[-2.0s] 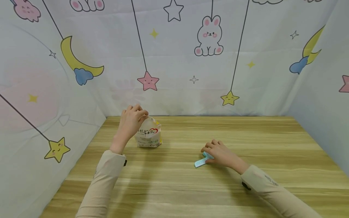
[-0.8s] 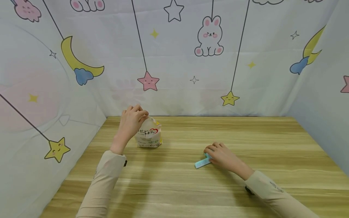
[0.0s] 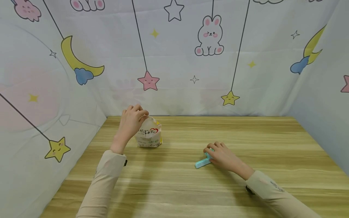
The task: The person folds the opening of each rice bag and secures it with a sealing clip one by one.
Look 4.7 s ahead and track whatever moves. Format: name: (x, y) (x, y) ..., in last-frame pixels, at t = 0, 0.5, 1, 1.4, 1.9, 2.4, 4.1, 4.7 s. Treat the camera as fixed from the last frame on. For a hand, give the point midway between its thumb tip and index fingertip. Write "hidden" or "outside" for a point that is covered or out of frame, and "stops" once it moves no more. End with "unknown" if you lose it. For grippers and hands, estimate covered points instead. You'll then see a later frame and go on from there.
turquoise sealing clip: (205, 162) (205, 162) (205, 162) (205, 162) (205, 162) (204, 161) (201, 155) (200, 152)
right hand: (203, 155) (203, 155) (205, 155) (205, 155) (205, 155) (205, 156) (203, 151) (202, 148)

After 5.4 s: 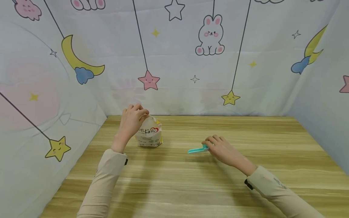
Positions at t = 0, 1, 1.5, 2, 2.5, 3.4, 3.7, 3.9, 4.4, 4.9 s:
turquoise sealing clip: (200, 150) (198, 145) (197, 143) (194, 140) (191, 137) (190, 134) (189, 132) (188, 132) (186, 130) (185, 129)
right hand: (202, 147) (201, 144) (199, 142) (197, 139) (194, 136) (192, 134) (191, 133) (191, 132) (189, 130) (187, 128)

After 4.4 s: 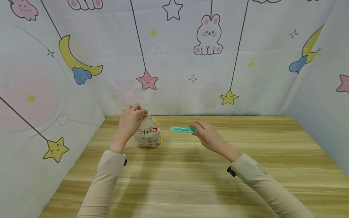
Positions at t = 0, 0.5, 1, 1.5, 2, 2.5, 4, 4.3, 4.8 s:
turquoise sealing clip: (185, 130) (184, 129) (183, 126) (182, 126) (179, 125) (175, 123) (168, 121) (167, 120) (165, 120)
right hand: (187, 130) (186, 128) (185, 126) (183, 125) (180, 123) (176, 123) (169, 120) stops

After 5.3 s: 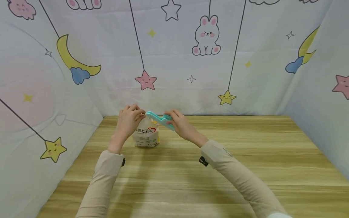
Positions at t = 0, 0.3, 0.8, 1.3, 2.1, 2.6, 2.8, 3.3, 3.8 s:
turquoise sealing clip: (161, 120) (158, 118) (156, 117) (155, 117) stops

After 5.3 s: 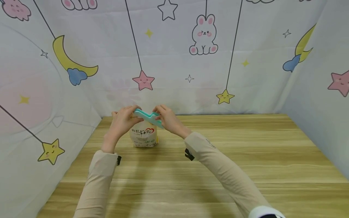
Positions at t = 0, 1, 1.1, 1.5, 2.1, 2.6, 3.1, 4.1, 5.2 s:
left hand: (140, 116) (139, 109) stops

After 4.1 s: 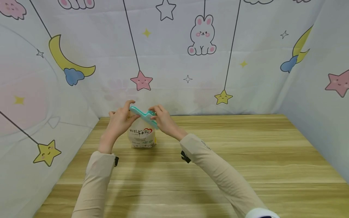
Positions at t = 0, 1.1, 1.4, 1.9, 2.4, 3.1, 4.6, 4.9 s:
left hand: (135, 109) (136, 110) (136, 109) (138, 111) (141, 113) stops
right hand: (147, 114) (147, 114) (146, 114) (149, 116) (150, 120) (151, 123) stops

